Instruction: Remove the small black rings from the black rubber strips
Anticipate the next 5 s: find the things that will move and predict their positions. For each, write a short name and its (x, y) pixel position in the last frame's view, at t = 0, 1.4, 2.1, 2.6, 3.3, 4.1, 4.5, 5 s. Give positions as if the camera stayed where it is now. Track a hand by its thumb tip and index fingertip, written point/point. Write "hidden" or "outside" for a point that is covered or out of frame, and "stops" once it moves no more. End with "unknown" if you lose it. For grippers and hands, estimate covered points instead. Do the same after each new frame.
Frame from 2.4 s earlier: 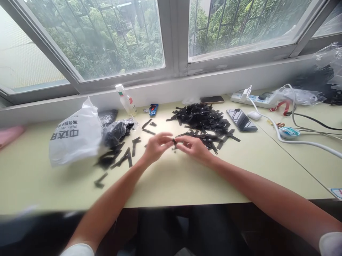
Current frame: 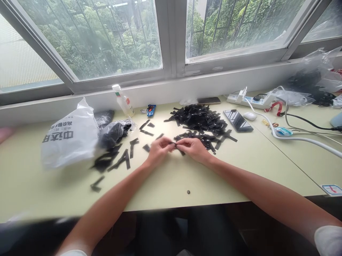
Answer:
black rubber strip: (133, 146) (133, 146) (133, 146) (133, 146) (133, 146) (133, 146) (141, 141) (151, 134)
left hand: (176, 145)/(173, 144) (183, 160)/(187, 150) (178, 155)/(180, 157) (177, 148)/(178, 148) (175, 147)/(177, 146) (176, 148)/(174, 150) (139, 137)/(136, 136) (149, 136)/(151, 131)
right hand: (179, 146)/(175, 146) (186, 134)/(186, 136) (183, 139)/(183, 141) (179, 147)/(178, 148) (178, 148)/(176, 149) (178, 147)/(177, 149) (185, 137)/(181, 137) (184, 138)/(181, 137)

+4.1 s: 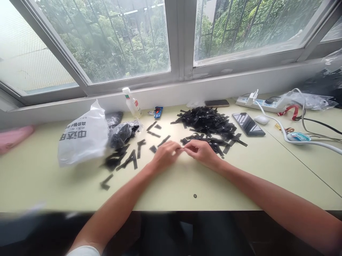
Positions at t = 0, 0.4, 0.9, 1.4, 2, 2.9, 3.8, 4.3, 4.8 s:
black rubber strip: (140, 148) (149, 142) (158, 135) (168, 141) (182, 150) (178, 150) hidden hidden hidden
left hand: (183, 150)/(181, 151) (147, 138)/(143, 137) (156, 137)/(159, 132) (181, 148)/(181, 140) (180, 149)/(182, 142) (199, 196)/(189, 181) (180, 148)/(176, 137) (183, 136)/(185, 137) (173, 143)/(174, 142)
right hand: (185, 149)/(184, 152) (192, 139)/(188, 139) (192, 140)/(188, 139) (190, 142)/(187, 139) (186, 149)/(181, 149) (203, 130)/(202, 131) (197, 139)/(194, 138) (200, 136)/(197, 135) (193, 139)/(190, 136)

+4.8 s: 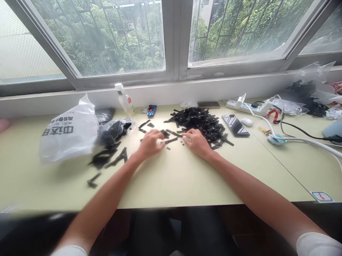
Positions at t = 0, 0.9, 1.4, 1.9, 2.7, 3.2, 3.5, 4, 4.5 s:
black rubber strip: (120, 157) (120, 157) (120, 157) (130, 149) (141, 140) (147, 141) (166, 130) hidden hidden
left hand: (165, 141)/(166, 140) (150, 135)/(154, 124) (148, 136)/(140, 131) (145, 146)/(153, 133) (143, 143)/(146, 136) (150, 142)/(149, 135) (166, 132)/(166, 127) (181, 138)/(178, 125) (176, 144)/(177, 144)
right hand: (184, 138)/(181, 135) (185, 141)/(182, 142) (185, 141)/(182, 142) (184, 141)/(183, 143) (186, 135)/(183, 136) (187, 134)/(184, 134) (187, 133)/(183, 134) (188, 131)/(187, 133) (185, 134)/(184, 134)

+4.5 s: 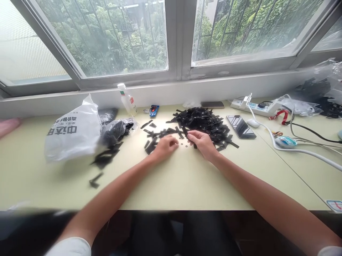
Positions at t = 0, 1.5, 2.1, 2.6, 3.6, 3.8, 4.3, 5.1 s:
right hand: (187, 135)/(186, 135) (181, 143)/(179, 142) (182, 143)/(179, 142) (182, 143)/(179, 143) (182, 143)/(179, 142) (182, 143)/(179, 142) (182, 142)/(179, 144) (187, 136)/(187, 140)

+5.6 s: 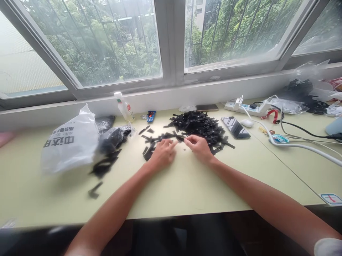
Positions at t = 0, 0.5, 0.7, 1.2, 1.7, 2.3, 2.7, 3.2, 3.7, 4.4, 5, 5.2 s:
left hand: (176, 151)/(180, 143) (175, 149)/(176, 151) (175, 148)/(177, 150) (177, 149)/(179, 148) (176, 149)/(178, 148) (175, 150)/(175, 153) (176, 151)/(176, 155) (172, 151)/(175, 150) (166, 145)/(171, 141) (180, 156)/(183, 152) (181, 149)/(181, 145) (177, 150)/(177, 154)
right hand: (185, 140)/(185, 143) (184, 141)/(184, 145) (184, 143)/(183, 146) (180, 148)/(179, 150) (180, 149)/(178, 151) (180, 150)/(178, 152) (180, 150)/(178, 153) (184, 143)/(181, 143) (184, 144)/(182, 137) (192, 139)/(192, 141) (183, 141)/(183, 140) (188, 137)/(188, 138)

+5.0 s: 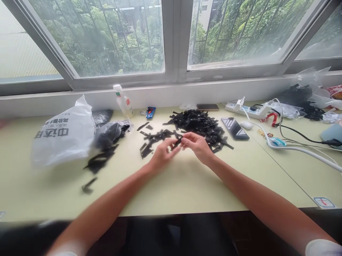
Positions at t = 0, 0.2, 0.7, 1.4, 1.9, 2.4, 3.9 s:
black rubber strip: (177, 143) (181, 145) (171, 144) hidden hidden hidden hidden
black rubber strip: hidden hidden (184, 142) (180, 145) (178, 147) hidden (174, 152)
left hand: (180, 148)/(180, 143) (176, 148)/(175, 152) (167, 145)/(166, 147) (174, 145)/(174, 149) (175, 150)/(178, 152) (178, 155)/(178, 159) (170, 153)/(165, 157)
right hand: (183, 139)/(182, 139) (187, 136)/(187, 137) (191, 142)/(191, 145) (184, 142)/(182, 142) (180, 150)/(179, 152) (183, 154)/(185, 157) (177, 152)/(174, 153)

